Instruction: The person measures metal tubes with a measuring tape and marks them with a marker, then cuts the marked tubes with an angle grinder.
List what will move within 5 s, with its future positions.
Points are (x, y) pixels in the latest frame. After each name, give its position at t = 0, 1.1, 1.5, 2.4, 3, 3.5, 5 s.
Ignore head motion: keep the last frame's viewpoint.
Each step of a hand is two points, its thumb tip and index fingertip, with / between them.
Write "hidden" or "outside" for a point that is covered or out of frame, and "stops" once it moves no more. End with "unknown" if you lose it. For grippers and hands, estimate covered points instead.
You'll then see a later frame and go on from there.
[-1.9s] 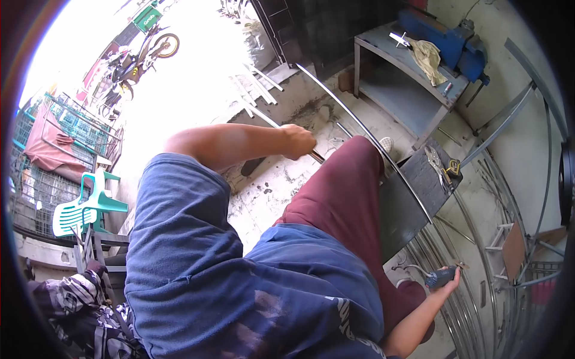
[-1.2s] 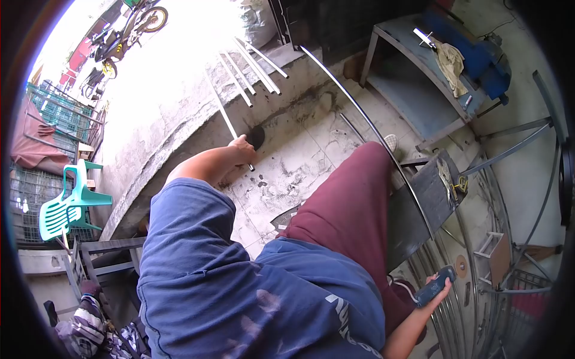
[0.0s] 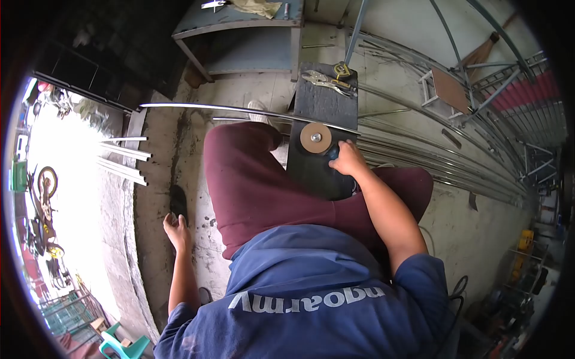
long curved steel tube: hidden hidden hidden hidden (403, 152) (447, 148) (468, 159)
left hand: (179, 215)/(168, 214) (283, 123)/(277, 106) (320, 94)/(324, 74) (351, 90)/(353, 72) (349, 90)/(352, 72) (344, 90)/(353, 70) (427, 147)/(422, 151)
right hand: (332, 164)/(340, 147) (412, 147)/(410, 147) (401, 154)/(399, 159) (360, 142)/(360, 141) (350, 144)/(349, 144) (391, 141)/(395, 143) (400, 140)/(404, 141)

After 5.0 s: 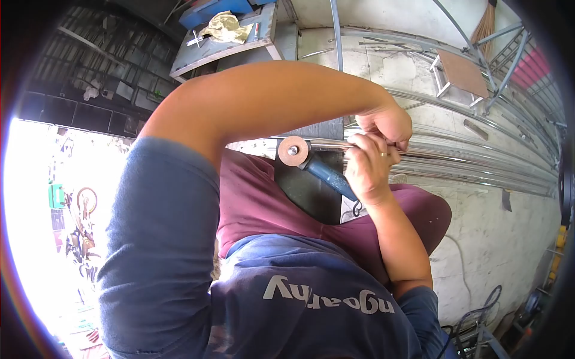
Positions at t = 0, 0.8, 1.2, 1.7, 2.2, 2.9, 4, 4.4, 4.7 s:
blue angle grinder: (319, 168) (322, 165) (337, 157) (334, 170) (384, 204) hidden (133, 142) (135, 160) (131, 176)
long curved steel tube: (458, 160) (459, 139) (464, 125) (451, 132) (400, 120) (238, 224) (177, 229) (173, 235) (170, 235)
left hand: (402, 151)/(396, 157) (406, 134)/(397, 136) (423, 113)/(409, 124) (405, 121)/(395, 134) (327, 122)/(316, 117) (195, 210)/(191, 207) (155, 215)/(156, 192) (150, 218)/(156, 195) (156, 217)/(156, 202)
right hand: (352, 151)/(350, 153) (314, 176)/(323, 174) (334, 162)/(331, 132) (320, 163)/(329, 135) (392, 224)/(356, 152) unknown

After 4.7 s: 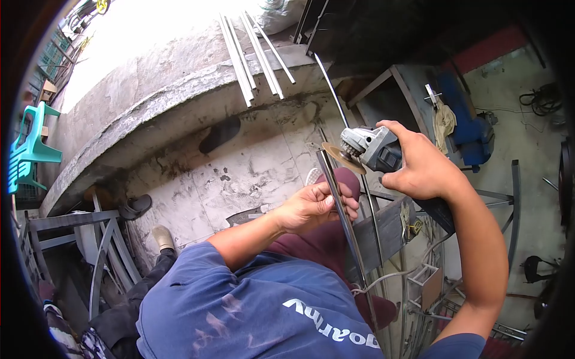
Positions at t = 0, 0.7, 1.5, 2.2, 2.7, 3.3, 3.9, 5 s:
blue angle grinder: (395, 163) (381, 163) (397, 158) (387, 180) (440, 287) (392, 353) (375, 324) (367, 262)
long curved steel tube: (363, 274) (366, 278) (372, 276) (377, 286) (378, 279) (381, 301) (403, 259) (393, 237)
left hand: (330, 199)/(348, 192) (350, 200)/(339, 201) (354, 199)/(364, 187) (369, 198)/(359, 193) (355, 209)/(355, 201) (367, 282)/(371, 274) (393, 208)/(392, 191) (366, 197)/(384, 185)
right hand: (390, 174)/(383, 129) (393, 179)/(387, 122) (411, 179)/(404, 119) (407, 192)/(384, 133) (457, 281)/(444, 272) (402, 354)/(403, 338) (365, 327)/(368, 318) (387, 289)/(402, 287)

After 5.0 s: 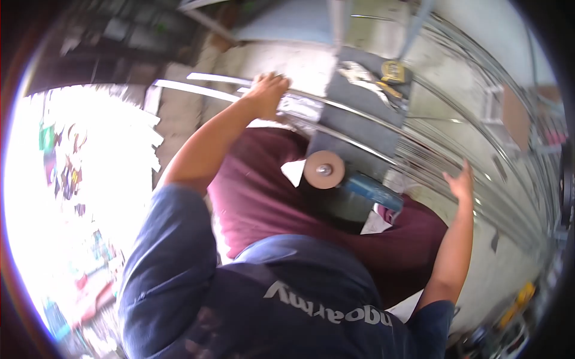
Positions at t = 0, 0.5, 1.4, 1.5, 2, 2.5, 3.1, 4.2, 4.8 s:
long curved steel tube: (373, 118) (348, 115) (338, 118) (336, 117) (320, 114) (315, 109) (317, 105) (362, 123) (383, 136)
curved steel template tube: (287, 117) (287, 117) (281, 105) (279, 104) (271, 109) (264, 100) (266, 98) (291, 107) (274, 102)
left hand: (281, 120)/(286, 86) (258, 100)/(259, 79) (211, 90)/(223, 70) (205, 93)/(217, 71) (195, 91)/(201, 71) (195, 87)/(202, 68) (192, 87)/(201, 68) (188, 89)/(196, 67) (319, 122)/(330, 96)
right hand: (446, 173)/(466, 156) (436, 163)/(439, 164) (433, 171)/(435, 168) (427, 167)/(428, 164) (420, 166)/(421, 162) (420, 156)/(421, 155) (421, 153)/(419, 150) (415, 164)/(420, 144) (357, 195)/(366, 172)

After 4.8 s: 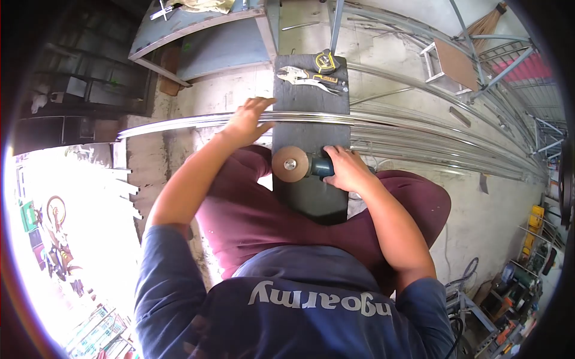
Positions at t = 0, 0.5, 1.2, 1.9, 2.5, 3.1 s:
blue angle grinder: (319, 167) (344, 160) (423, 166) (399, 167) (383, 164) (383, 169)
long curved steel tube: (332, 117) (310, 113) (346, 115) (333, 112) (339, 112) (349, 112)
curved steel template tube: (229, 121) (225, 119) (243, 118) (237, 116) (250, 114) (264, 111)
left hand: (272, 124)/(275, 99) (287, 124)/(286, 110) (334, 127)/(331, 105) (335, 124)/(328, 109) stops
right hand: (329, 178)/(329, 155) (355, 175)/(359, 154) (435, 154)/(419, 151) (408, 153)/(398, 144) (397, 143)/(382, 149) (392, 141)/(382, 147)

